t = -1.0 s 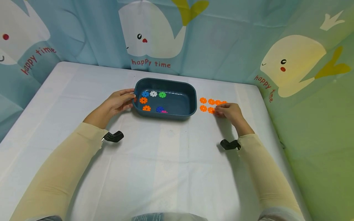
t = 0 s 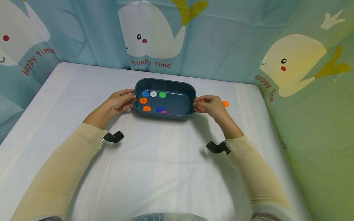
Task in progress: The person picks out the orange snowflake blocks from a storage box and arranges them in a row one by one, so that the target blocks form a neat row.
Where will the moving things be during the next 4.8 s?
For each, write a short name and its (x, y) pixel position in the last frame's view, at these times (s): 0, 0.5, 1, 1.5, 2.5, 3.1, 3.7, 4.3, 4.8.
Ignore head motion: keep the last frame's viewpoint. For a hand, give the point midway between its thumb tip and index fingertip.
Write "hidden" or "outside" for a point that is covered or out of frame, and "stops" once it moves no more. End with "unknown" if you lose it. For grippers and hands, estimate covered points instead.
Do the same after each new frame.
orange snowflake block: (147, 109) (147, 109) (147, 109) (147, 109) (146, 108) (146, 108) (146, 106) (147, 104) (153, 102)
right hand: (202, 103) (185, 104) (171, 104) (160, 105) (153, 107) (153, 108) (154, 106) (155, 102) (161, 100)

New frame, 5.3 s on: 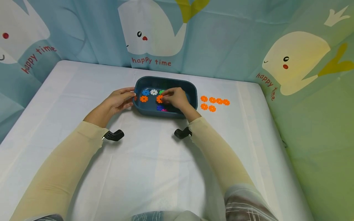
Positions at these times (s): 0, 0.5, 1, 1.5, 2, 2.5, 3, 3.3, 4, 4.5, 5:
orange snowflake block: (160, 99) (167, 99) (173, 97) (177, 96) (184, 95) (190, 95) (196, 96) (200, 97) (209, 99) (216, 103) (220, 107)
right hand: (169, 97) (177, 97) (181, 95) (186, 94) (193, 93) (199, 93) (206, 94) (209, 94) (218, 97) (225, 101) (229, 105)

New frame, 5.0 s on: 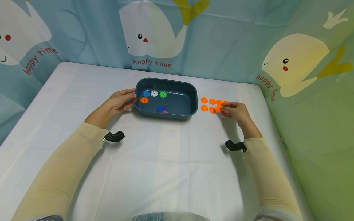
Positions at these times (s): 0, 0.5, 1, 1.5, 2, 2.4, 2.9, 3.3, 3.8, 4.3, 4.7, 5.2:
right hand: (229, 107) (230, 109) (230, 109) (225, 105) (207, 98) (192, 98) (172, 99) (164, 99) (155, 99) (152, 100) stops

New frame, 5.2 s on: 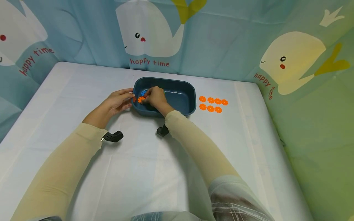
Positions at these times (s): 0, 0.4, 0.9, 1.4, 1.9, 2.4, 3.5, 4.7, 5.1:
orange snowflake block: (141, 99) (141, 99) (141, 99) (142, 100) (144, 99) (151, 98) (169, 95) (187, 96) (194, 96)
right hand: (149, 100) (150, 100) (151, 100) (151, 100) (152, 98) (159, 97) (177, 94) (196, 94) (203, 95)

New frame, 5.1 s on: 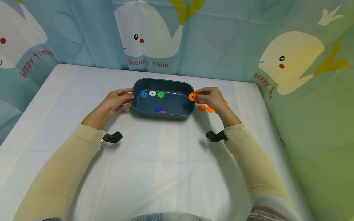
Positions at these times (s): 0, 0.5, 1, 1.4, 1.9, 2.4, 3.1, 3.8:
orange snowflake block: (192, 97) (196, 97) (202, 98) (208, 101) (215, 104) (221, 106) (225, 109) (225, 111)
right hand: (202, 95) (205, 96) (211, 97) (217, 100) (225, 103) (231, 105) (235, 108) (235, 110)

